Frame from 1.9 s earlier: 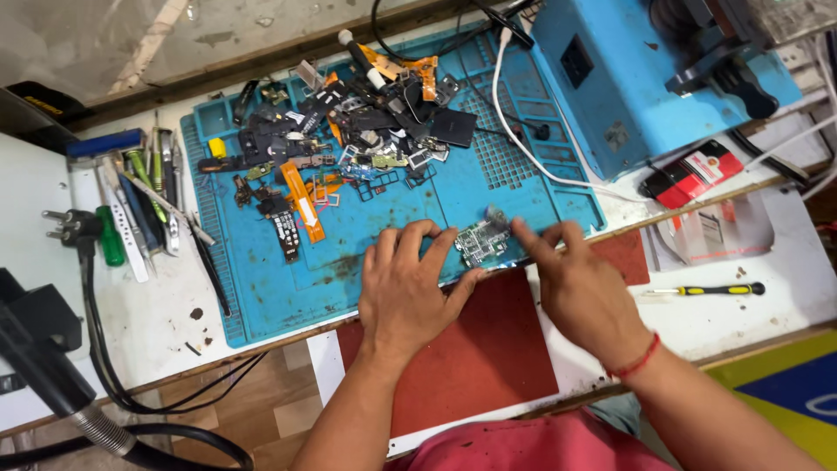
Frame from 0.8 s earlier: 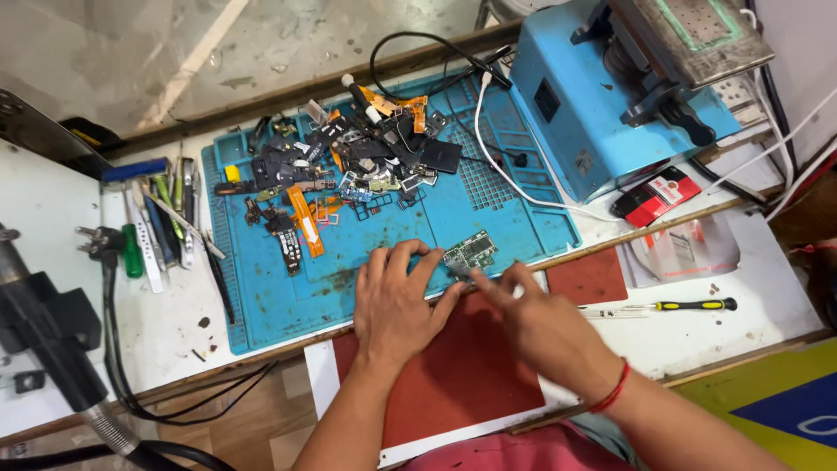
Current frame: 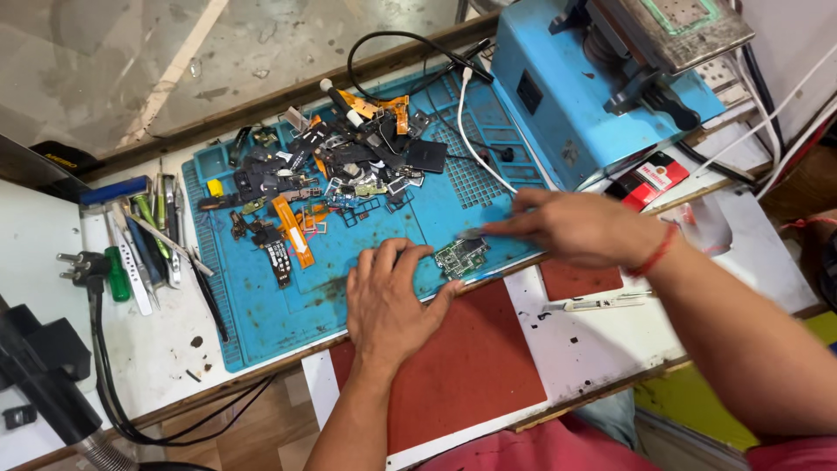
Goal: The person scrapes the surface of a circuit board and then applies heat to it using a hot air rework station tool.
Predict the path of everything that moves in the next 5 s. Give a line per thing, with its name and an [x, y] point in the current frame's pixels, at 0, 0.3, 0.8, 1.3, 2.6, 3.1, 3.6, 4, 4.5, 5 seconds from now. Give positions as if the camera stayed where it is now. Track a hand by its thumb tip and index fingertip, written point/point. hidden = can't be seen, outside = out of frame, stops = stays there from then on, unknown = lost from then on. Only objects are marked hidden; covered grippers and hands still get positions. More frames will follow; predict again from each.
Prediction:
purple and teal toothbrush: [494, 232] [497, 238] [499, 244] [491, 270] [560, 330] stops
black hot air gun with hose: [42, 379] [42, 379] [42, 379] [42, 379] outside [348, 361] [352, 359] [347, 254] [350, 255] [357, 256]
left hand: [462, 286]/[431, 252] [460, 284]/[431, 248] [460, 284]/[434, 250] [461, 281]/[436, 247] outside/[14, 402] [287, 397]/[297, 375] [384, 321]/[389, 299] [379, 225]/[391, 232] [389, 239]/[396, 249] [396, 239]/[402, 241]
right hand: [530, 242]/[484, 227] [531, 261]/[471, 246] [527, 278]/[491, 246] [526, 277]/[482, 246] [468, 341]/[443, 303] [457, 368]/[437, 280] [463, 333]/[439, 271] [478, 273]/[461, 234] stops

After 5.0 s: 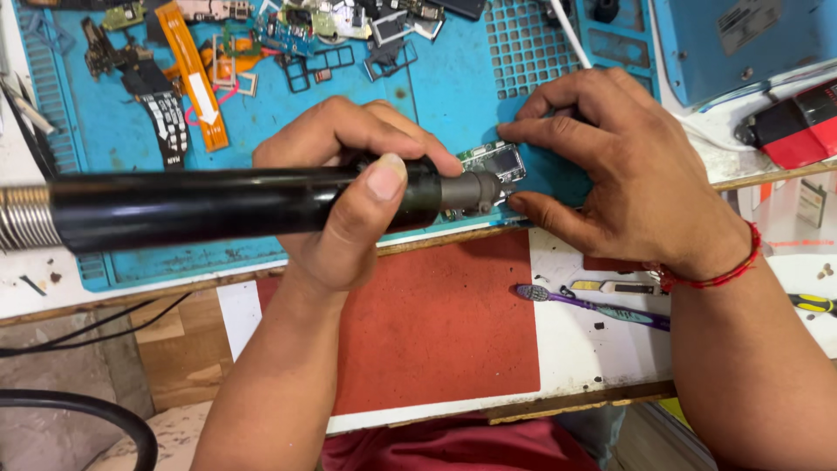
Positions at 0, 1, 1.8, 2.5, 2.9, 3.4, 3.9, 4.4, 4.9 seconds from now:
black hot air gun with hose: [268, 203] [336, 159] [213, 207] [282, 258] [311, 305] [201, 331] [215, 288] [356, 240] [381, 239]
left hand: [383, 154]/[397, 148] [391, 165]/[393, 170] [376, 139]/[382, 146] [379, 143]/[385, 151] [402, 166]/[408, 153] [400, 173]/[406, 168] [403, 154]/[412, 155] [403, 151]/[405, 160] [414, 162]/[410, 163]
right hand: [516, 208]/[508, 134] [518, 211]/[511, 144] [518, 190]/[501, 141] [524, 180]/[508, 136] [527, 181]/[514, 137] [520, 182]/[502, 138] [519, 186]/[503, 142] [529, 191]/[517, 146] [525, 184]/[519, 140]

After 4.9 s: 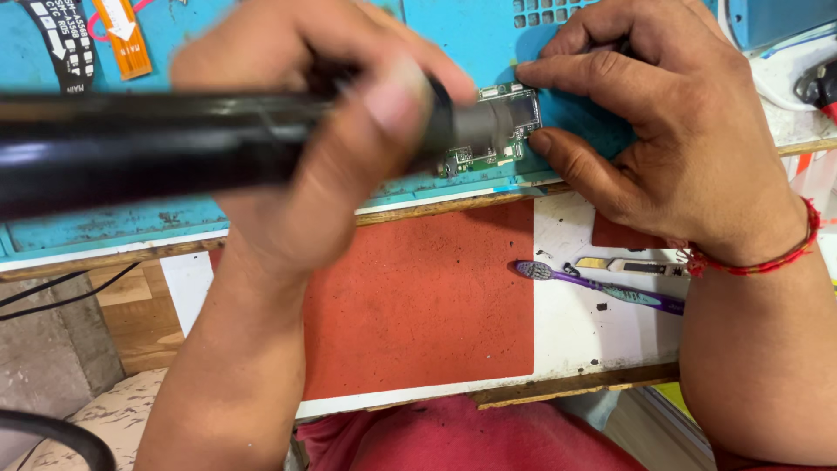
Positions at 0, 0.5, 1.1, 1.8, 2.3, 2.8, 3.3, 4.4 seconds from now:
black hot air gun with hose: [242, 141] [244, 163] [246, 160] [261, 183] [272, 145] [283, 169] [258, 141] [215, 141]
left hand: [388, 72]/[390, 86] [396, 85]/[392, 87] [391, 97]/[384, 98] [404, 126]/[389, 118] [393, 88]/[380, 88] [421, 105]/[402, 91] [409, 121]/[407, 108] [397, 89]/[392, 86]
right hand: [542, 136]/[540, 75] [553, 135]/[541, 74] [524, 175]/[523, 84] [552, 149]/[541, 75] [554, 146]/[533, 84] [545, 146]/[533, 88] [542, 152]/[530, 86] [525, 165]/[513, 80]

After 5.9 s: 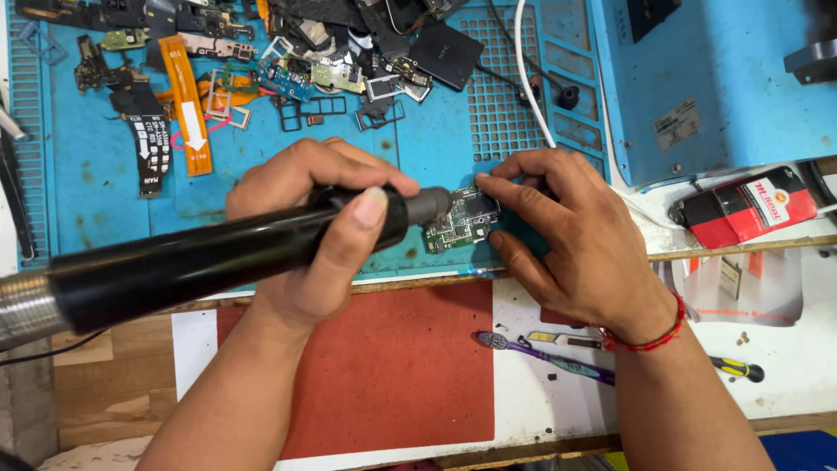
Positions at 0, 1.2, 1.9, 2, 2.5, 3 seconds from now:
black hot air gun with hose: [249, 251] [258, 262] [262, 263] [254, 259] [265, 270] [263, 276]
left hand: [370, 201]/[370, 186] [388, 218]/[382, 207] [381, 232]/[376, 224] [380, 224]/[378, 217] [396, 233]/[389, 217] [390, 231]/[384, 215]

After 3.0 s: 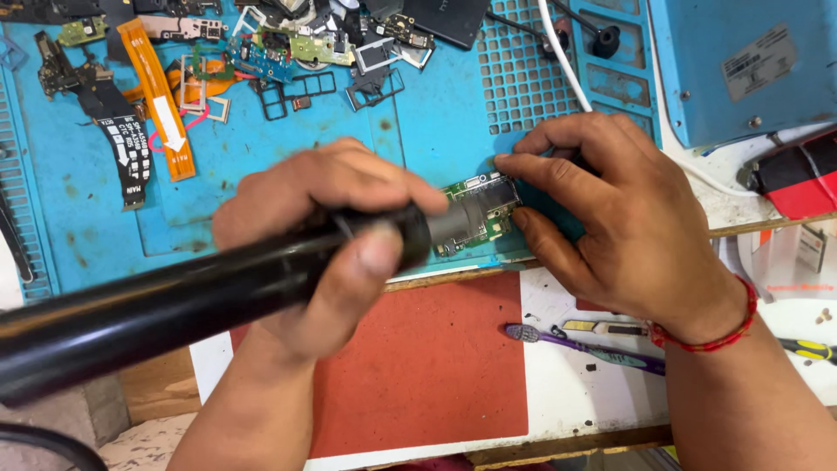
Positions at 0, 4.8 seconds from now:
right hand: [519, 211]/[504, 164] [536, 203]/[524, 160]

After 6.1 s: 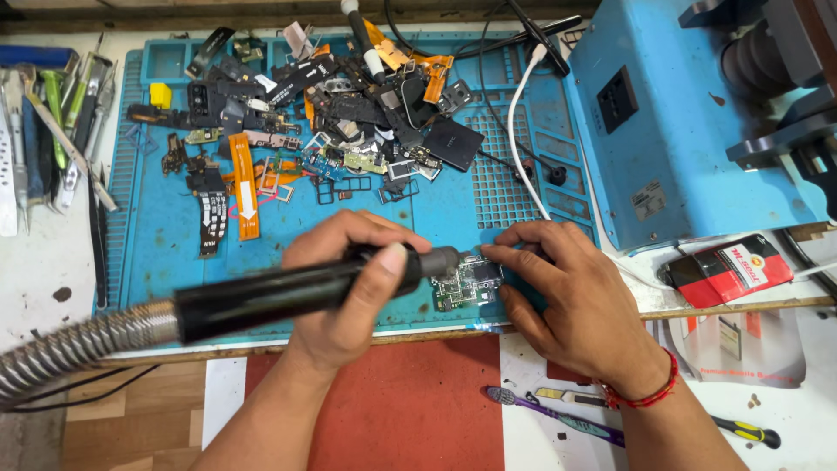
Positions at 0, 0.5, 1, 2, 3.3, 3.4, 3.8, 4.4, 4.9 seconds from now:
black hot air gun with hose: [311, 288] [317, 285] [316, 295] [315, 316] [338, 297] [340, 311] [334, 295] [341, 320] [362, 306]
left hand: [396, 254]/[400, 250] [409, 257]/[411, 253] [409, 273]/[411, 269] [414, 292]/[410, 278] [411, 290]/[408, 276] [418, 294]/[413, 280] [415, 278]/[402, 272] [420, 294]/[410, 280] [424, 289]/[406, 278]
right hand: [508, 294]/[488, 251] [501, 300]/[487, 251] [487, 311]/[486, 256] [488, 318]/[478, 266] stops

